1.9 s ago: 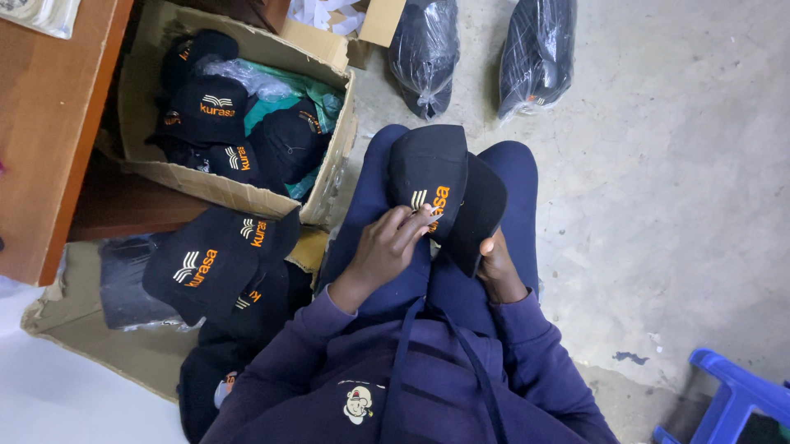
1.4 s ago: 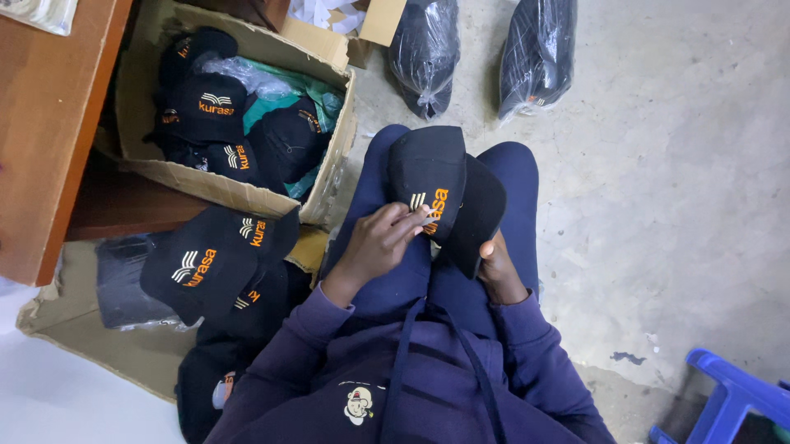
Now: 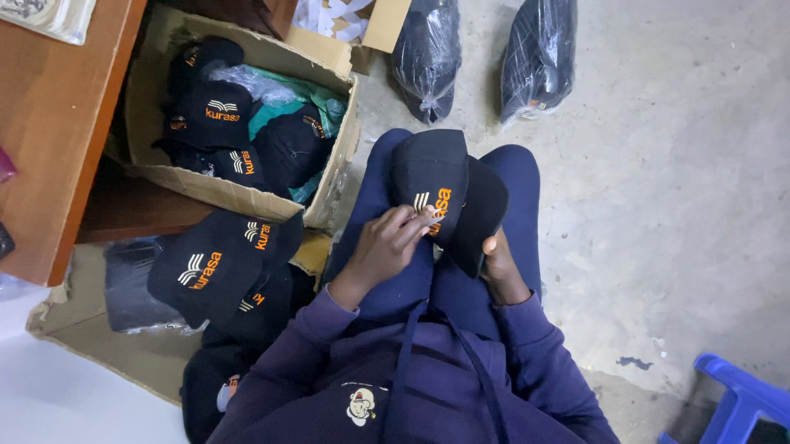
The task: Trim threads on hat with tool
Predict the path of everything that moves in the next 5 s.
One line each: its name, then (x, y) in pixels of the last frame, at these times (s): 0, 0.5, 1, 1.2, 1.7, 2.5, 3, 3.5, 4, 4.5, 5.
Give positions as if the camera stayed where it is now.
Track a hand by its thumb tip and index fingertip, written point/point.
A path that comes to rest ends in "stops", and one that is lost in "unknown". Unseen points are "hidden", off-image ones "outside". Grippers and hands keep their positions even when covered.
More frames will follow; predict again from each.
black cap with orange kurasa logo: (447, 196) (449, 197) (449, 196) (448, 196) (445, 196) (449, 210) (461, 173) (462, 174) (464, 170) (479, 167) (468, 177)
pink thread snips: (426, 220) (425, 218) (418, 213) (425, 217) (419, 213) (426, 223) (471, 221) (472, 232) (474, 229) (474, 236) (451, 249)
purple lighter: (5, 166) (5, 166) (5, 166) (5, 166) (5, 166) (5, 166) (5, 166) (5, 166) outside (418, 212) (433, 213)
left hand: (428, 236)/(433, 226) (427, 234)/(437, 219) (430, 232)/(437, 219) (430, 234)/(439, 221) (424, 227)/(435, 210) (437, 229)/(447, 235) (461, 246)/(468, 214) (444, 228)/(449, 219) outside (429, 221)/(431, 210) (436, 202)/(436, 231)
right hand: (490, 246)/(470, 197) (491, 248)/(468, 201) (491, 250)/(467, 197) (485, 251)/(465, 195) (488, 248)/(466, 197) (511, 233)/(481, 215) (492, 243)/(482, 214) (483, 224)/(485, 212) (486, 245)/(477, 217) (496, 238)/(502, 228) (460, 245)/(470, 232)

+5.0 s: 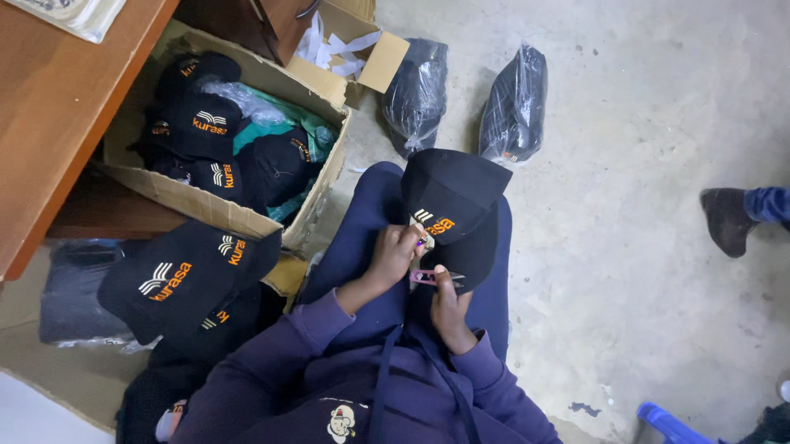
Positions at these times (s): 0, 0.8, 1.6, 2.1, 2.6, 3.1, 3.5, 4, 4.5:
black cap with orange kurasa logo: (454, 212) (461, 212) (460, 210) (461, 209) (458, 206) (452, 205) (444, 203) (434, 206) (209, 236)
pink thread snips: (433, 277) (434, 279) (435, 276) (442, 273) (452, 266) (436, 272) (437, 273) (456, 276) (435, 287)
purple lighter: (420, 242) (424, 240) (413, 225) (412, 222) (417, 233) (423, 244) (428, 254) (349, 185) (158, 221)
left hand: (425, 232)/(422, 259) (427, 228)/(428, 252) (413, 219)/(414, 242) (410, 217)/(412, 241) (423, 224)/(412, 244) (427, 229)/(419, 245) (442, 269)/(445, 254) (391, 205)/(358, 183) (171, 225)/(165, 218)
right hand: (442, 275)/(452, 263) (441, 275)/(448, 262) (451, 277)/(461, 263) (466, 277)/(473, 263) (471, 265)/(477, 253) (456, 272)/(466, 255) (443, 273)/(456, 256) (466, 265)/(465, 251) (437, 260)/(420, 251)

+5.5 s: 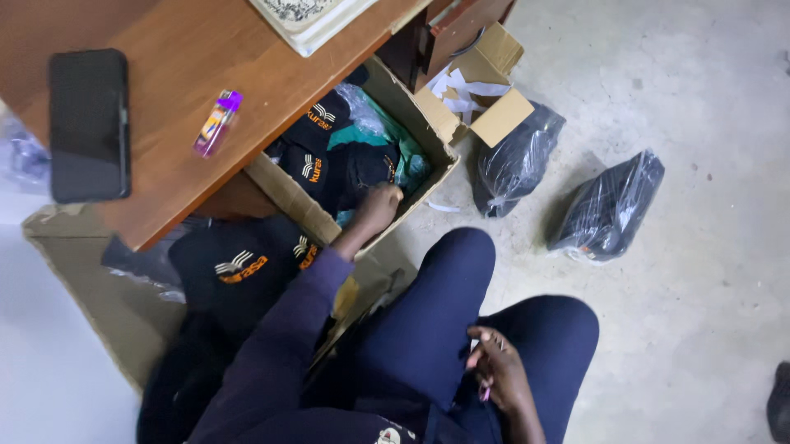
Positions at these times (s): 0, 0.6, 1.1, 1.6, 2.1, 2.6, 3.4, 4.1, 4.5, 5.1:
pink thread snips: (484, 387) (489, 363) (487, 368) (481, 359) (474, 349) (451, 375) (510, 399) (569, 423) (552, 370) outside
black cap with orange kurasa logo: (363, 171) (363, 171) (360, 176) (365, 170) (379, 160) (569, 294) (586, 393) (637, 425) (637, 425) (651, 391)
left hand: (399, 198)/(406, 202) (359, 172)/(360, 170) (356, 200)/(359, 206) (362, 158)/(336, 158) (399, 186)/(371, 159) (559, 301)/(575, 255) (665, 358)/(626, 348) (555, 424)/(587, 383) (537, 375)/(548, 357) (587, 429)/(599, 405)
right hand: (486, 341)/(470, 340) (476, 326)/(480, 343) (473, 331)/(477, 347) (464, 338)/(470, 352) (459, 326)/(457, 341) (431, 380)/(427, 391) (470, 410)/(458, 419) (612, 418)/(594, 402) (571, 404)/(559, 366) (547, 382)/(542, 374)

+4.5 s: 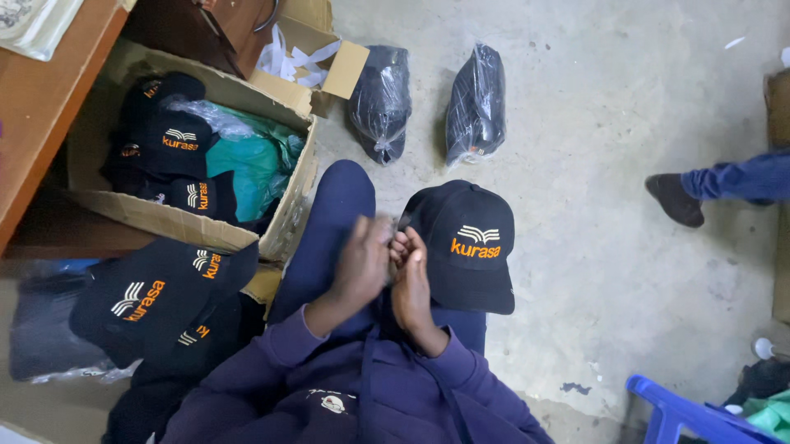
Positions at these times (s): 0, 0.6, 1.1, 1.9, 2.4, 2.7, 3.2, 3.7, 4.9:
pink thread snips: (397, 241) (417, 275) (402, 307) (365, 245) (339, 241) (335, 236) (340, 235) (333, 237) (343, 241)
black cap with orange kurasa logo: (467, 244) (454, 211) (373, 217) (378, 231) stops
left hand: (384, 249)/(389, 231) (414, 260)/(414, 238) (406, 294)/(402, 268) (379, 259)/(366, 223) (342, 256)/(346, 227) (345, 251)/(347, 229) (348, 252)/(352, 229) (342, 247)/(349, 229) (349, 257)/(349, 236)
right hand: (419, 257)/(409, 237) (394, 250)/(391, 247) (435, 268)/(396, 272) (412, 261)/(385, 246) (419, 265)/(395, 243) (417, 266)/(392, 245) (416, 268)/(388, 247) (419, 267)/(389, 248) (435, 260)/(403, 238)

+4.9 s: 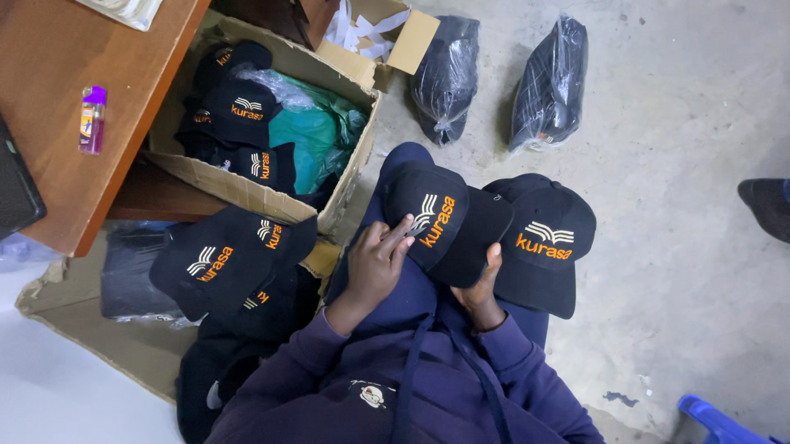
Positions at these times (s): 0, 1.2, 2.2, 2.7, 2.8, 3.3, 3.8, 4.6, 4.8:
pink thread snips: (407, 231) (410, 230) (411, 230) (415, 240) (415, 243) (417, 244) (413, 239) stops
left hand: (412, 248)/(413, 225) (416, 248)/(418, 225) (416, 242)/(418, 225) (420, 255)/(427, 235) (418, 261)/(426, 240) (423, 260)/(427, 240) (420, 256)/(424, 239) stops
right hand: (498, 259)/(465, 231) (500, 260)/(464, 234) (499, 261)/(466, 233) (492, 252)/(452, 233) (494, 248)/(452, 230) (493, 241)/(452, 222) (490, 242)/(451, 223) (489, 239)/(445, 222) (488, 238)/(445, 223)

